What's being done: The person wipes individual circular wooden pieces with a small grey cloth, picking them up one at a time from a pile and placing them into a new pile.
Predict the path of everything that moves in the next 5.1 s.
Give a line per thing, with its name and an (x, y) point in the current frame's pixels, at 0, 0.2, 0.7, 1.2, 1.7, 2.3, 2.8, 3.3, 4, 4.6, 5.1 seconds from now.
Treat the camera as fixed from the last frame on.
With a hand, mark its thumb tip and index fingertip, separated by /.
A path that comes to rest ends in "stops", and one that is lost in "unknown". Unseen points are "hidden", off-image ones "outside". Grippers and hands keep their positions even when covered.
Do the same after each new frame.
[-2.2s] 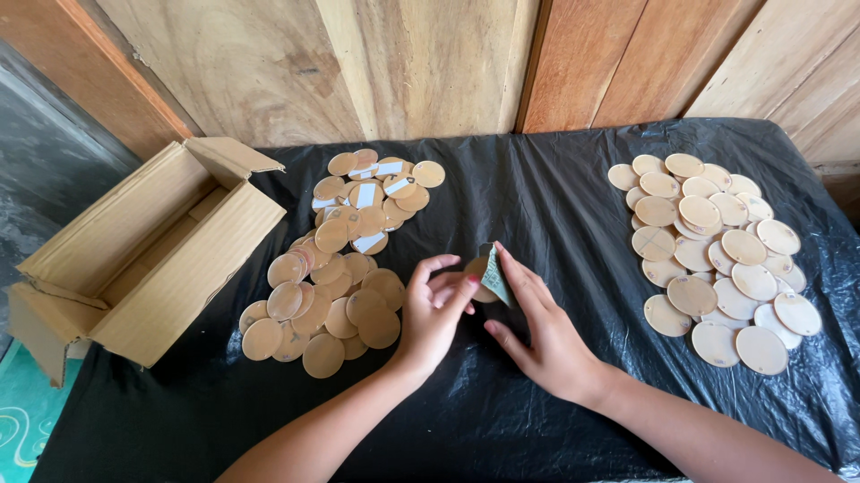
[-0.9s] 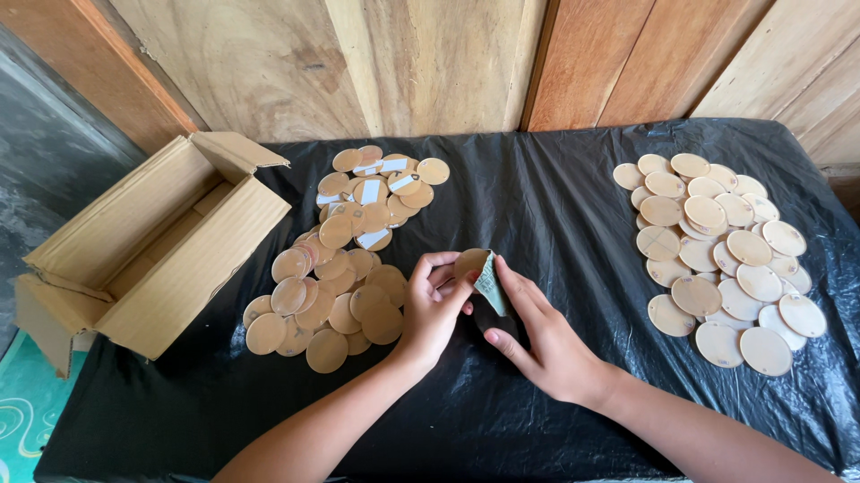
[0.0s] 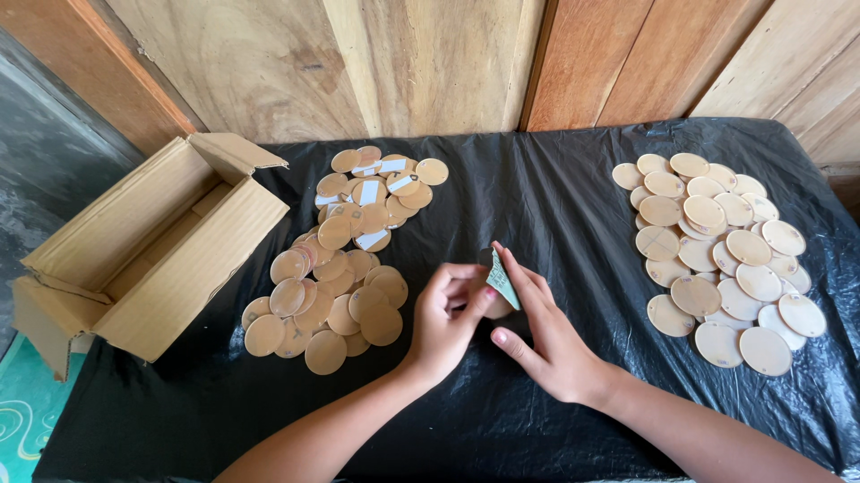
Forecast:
small grey cloth: (501, 283) (483, 309) (488, 297) (490, 293) (484, 308) (483, 310) (491, 303) (496, 277) (490, 295) (497, 277) (495, 275)
round wooden disc: (494, 298) (471, 275) (476, 281) (470, 276) (465, 268) (471, 269) (475, 275) (496, 295) (470, 284) (499, 295) (504, 308)
left hand: (494, 293)/(483, 274) (467, 274)/(456, 263) (474, 277)/(460, 263) (484, 283)/(470, 269) (473, 277)/(448, 257) (473, 277)/(455, 263) (470, 276)/(460, 263) (494, 293)/(479, 267) (470, 276)/(452, 254) (499, 304)/(475, 264) (502, 305)/(494, 288)
right hand: (496, 334)/(505, 251) (488, 346)/(493, 267) (488, 346)/(502, 260) (494, 342)/(495, 262) (496, 335)/(495, 264) (490, 352)/(498, 268) (489, 348)/(501, 261) (494, 338)/(504, 252) (479, 350)/(489, 266) (485, 329)/(496, 258) (485, 340)/(500, 256)

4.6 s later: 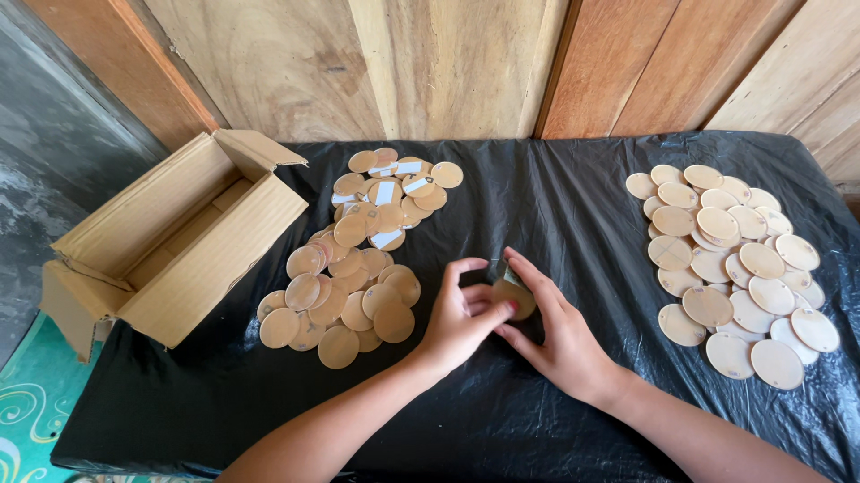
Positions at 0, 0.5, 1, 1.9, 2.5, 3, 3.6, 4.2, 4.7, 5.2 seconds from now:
small grey cloth: (512, 279) (510, 277) (507, 285) (508, 288) (518, 276) (512, 281) (520, 277) (521, 280) (509, 290) (510, 319)
round wooden disc: (512, 298) (517, 311) (515, 318) (494, 287) (518, 300) (515, 313) (521, 305) (522, 313) (507, 310) (483, 275)
left hand: (511, 307)/(488, 267) (515, 308)/(507, 291) (516, 310)/(497, 269) (493, 284)/(474, 257) (514, 305)/(498, 271) (516, 307)/(502, 273) (525, 320)/(508, 274) (517, 310)/(512, 290) (507, 295)/(484, 265) (475, 264)/(454, 244)

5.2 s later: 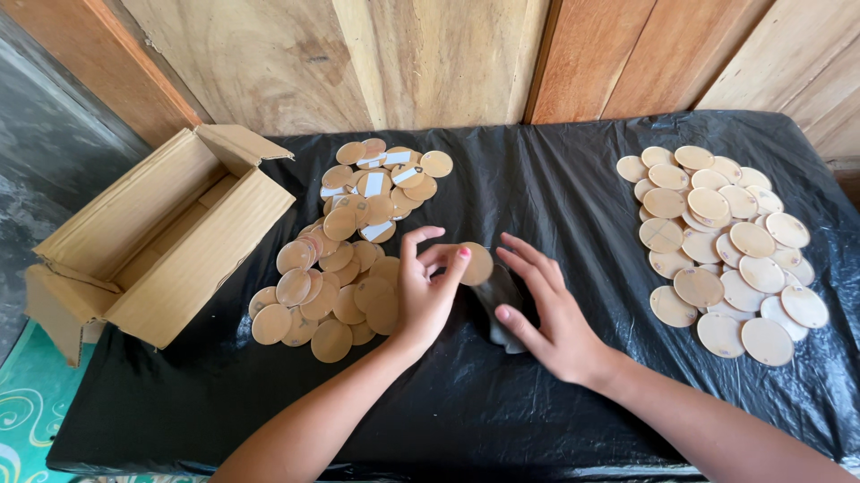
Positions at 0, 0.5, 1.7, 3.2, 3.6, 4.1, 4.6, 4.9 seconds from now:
small grey cloth: (501, 306) (501, 307) (516, 344) (482, 260) (493, 253) (489, 258) (507, 244) (518, 259)
round wooden disc: (472, 263) (604, 254) hidden (716, 253) stops
round wooden disc: (384, 314) (384, 314) (379, 319) (518, 250) (521, 264) (512, 274) (512, 269) (537, 249)
left hand: (465, 253)/(443, 233) (478, 261)/(468, 247) (506, 309)/(488, 286) (500, 270)/(493, 238) (510, 295)/(489, 228) (477, 257)/(467, 225) (489, 285)/(494, 235) (501, 303)/(510, 243)
right hand: (498, 311)/(499, 250) (625, 255)/(626, 231) (395, 318)/(391, 290) (528, 258)/(535, 247) (512, 278)/(532, 246) (506, 280)/(511, 258) (518, 264)/(524, 248) (545, 247)/(558, 230)

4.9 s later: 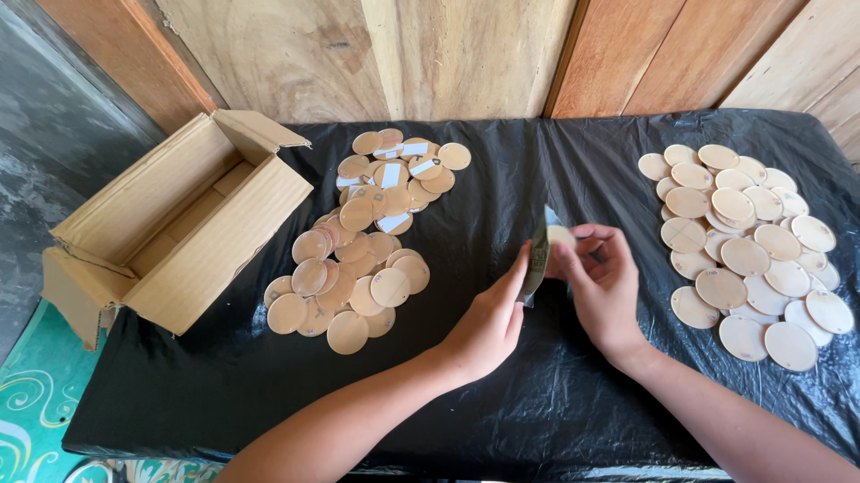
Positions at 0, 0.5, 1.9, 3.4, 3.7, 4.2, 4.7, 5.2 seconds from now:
round wooden disc: (558, 247) (573, 246) (569, 242) (570, 251) (538, 288) (528, 286) (539, 283) (555, 269)
left hand: (519, 301)/(532, 240) (518, 305)/(539, 245) (515, 311)/(536, 243) (514, 310)/(535, 246) (507, 300)/(527, 235) (510, 304)/(515, 234) (512, 304)/(525, 240) (513, 309)/(531, 244)
right hand: (565, 244)/(579, 228) (562, 247)/(578, 226) (570, 243)/(587, 226) (561, 249)/(572, 225) (536, 281)/(533, 266) (525, 284)/(543, 269) (534, 280)/(553, 267) (543, 269)/(548, 250)

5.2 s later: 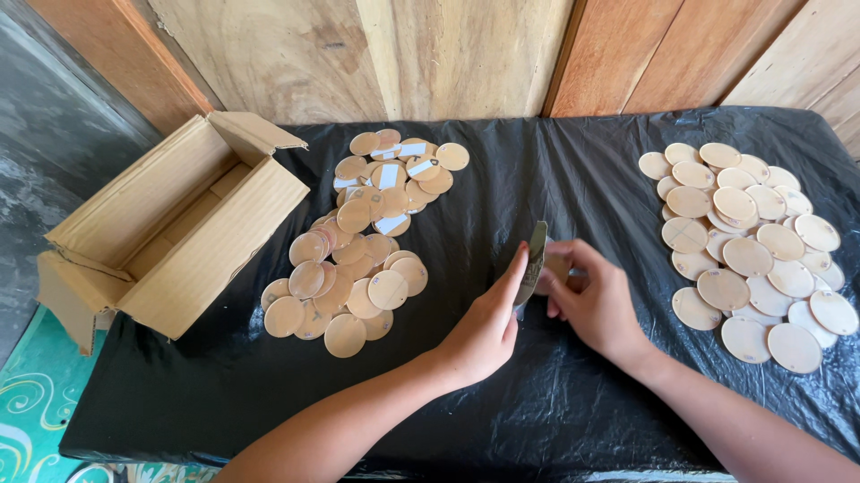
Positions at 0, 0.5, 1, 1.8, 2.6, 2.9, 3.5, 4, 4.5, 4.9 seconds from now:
small grey cloth: (532, 264) (535, 266) (542, 269) (528, 258) (531, 262) (542, 271) (538, 267) (519, 256) (507, 253) (495, 252)
round wooden disc: (554, 271) (560, 258) (567, 249) (540, 273) (538, 289) (565, 254) (567, 248) (572, 253) (858, 275) (828, 270)
left hand: (512, 311)/(529, 245) (512, 308)/(533, 246) (512, 312)/(535, 250) (507, 300)/(522, 232) (508, 305)/(524, 239) (514, 314)/(540, 250) (512, 311)/(535, 245) (500, 298)/(509, 234) (492, 296)/(496, 238) (483, 293)/(478, 239)
right hand: (542, 270)/(547, 251) (554, 261)/(563, 239) (561, 253)/(581, 238) (539, 269)/(557, 266) (526, 292)/(546, 262) (562, 252)/(578, 244) (554, 256)/(555, 262) (580, 250)/(570, 242) outside outside

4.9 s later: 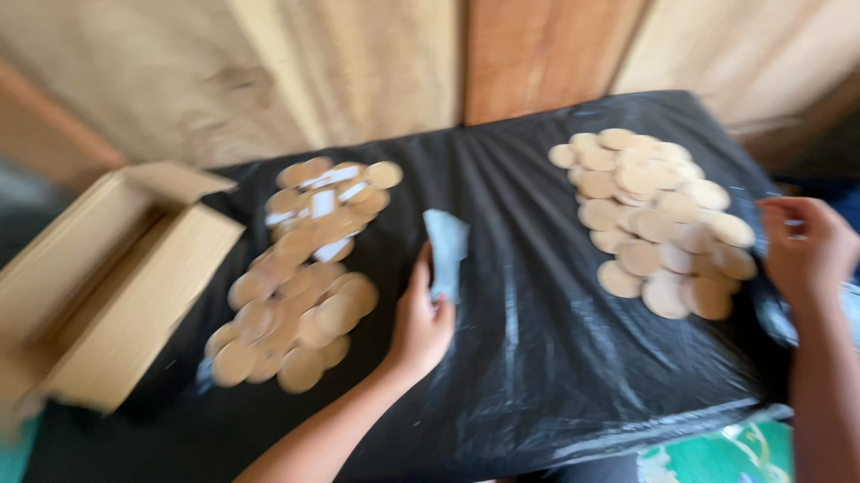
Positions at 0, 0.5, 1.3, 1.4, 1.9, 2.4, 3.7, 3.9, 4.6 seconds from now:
small grey cloth: (445, 255) (452, 242) (451, 244) (445, 241) (475, 254) (475, 251) (463, 245) (471, 247) (485, 257)
round wooden disc: (337, 314) (337, 314) (445, 222) (469, 232) (498, 232) (498, 235) (480, 269) (487, 266) (505, 230)
left hand: (439, 296)/(427, 245) (454, 285)/(429, 237) (453, 278)/(435, 228) (447, 283)/(429, 231) (468, 301)/(466, 236) (468, 299)/(466, 236) (461, 294)/(455, 234) (462, 293)/(460, 234) (472, 305)/(476, 242)
right hand: (772, 209)/(764, 204) (446, 302)/(429, 280) (467, 224)/(469, 210) (486, 233)/(488, 225) (503, 238)/(507, 222) (501, 240)/(504, 223) (482, 265)/(489, 245) (488, 265)/(493, 247) (511, 229)/(518, 210)

